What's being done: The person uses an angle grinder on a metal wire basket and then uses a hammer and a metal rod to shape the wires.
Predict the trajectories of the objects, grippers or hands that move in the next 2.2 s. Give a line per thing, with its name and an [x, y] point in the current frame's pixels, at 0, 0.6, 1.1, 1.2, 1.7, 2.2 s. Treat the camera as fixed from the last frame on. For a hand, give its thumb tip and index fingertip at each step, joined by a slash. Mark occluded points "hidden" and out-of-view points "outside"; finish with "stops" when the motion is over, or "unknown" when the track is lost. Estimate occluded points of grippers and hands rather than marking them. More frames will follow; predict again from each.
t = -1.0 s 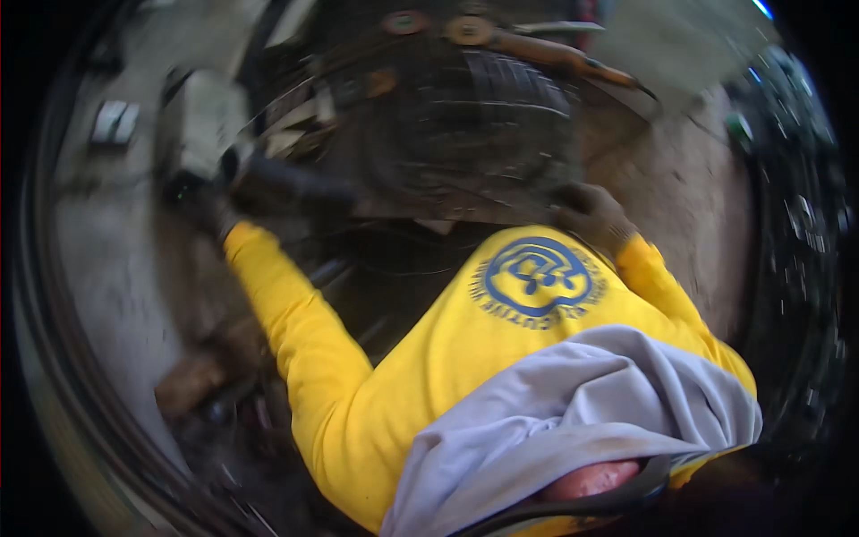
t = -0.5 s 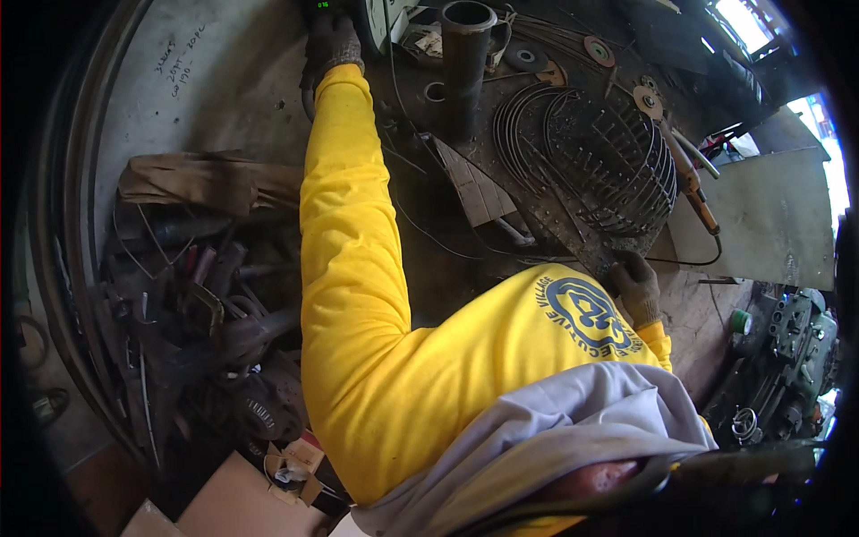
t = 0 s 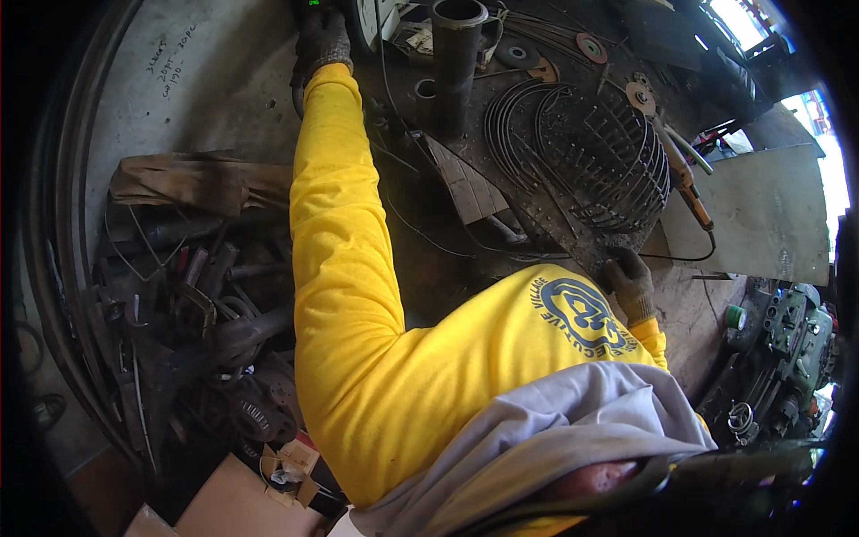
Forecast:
left hand: [344, 7]/[326, 10] [333, 5]/[318, 9] [387, 27]/[387, 36] [385, 70]/[389, 76] [479, 128]/[469, 119] [583, 153]/[561, 129]
right hand: [609, 264]/[607, 253] [606, 259]/[604, 248] [590, 248]/[590, 237] [608, 240]/[601, 228] [724, 161]/[720, 157] [720, 96]/[720, 102]

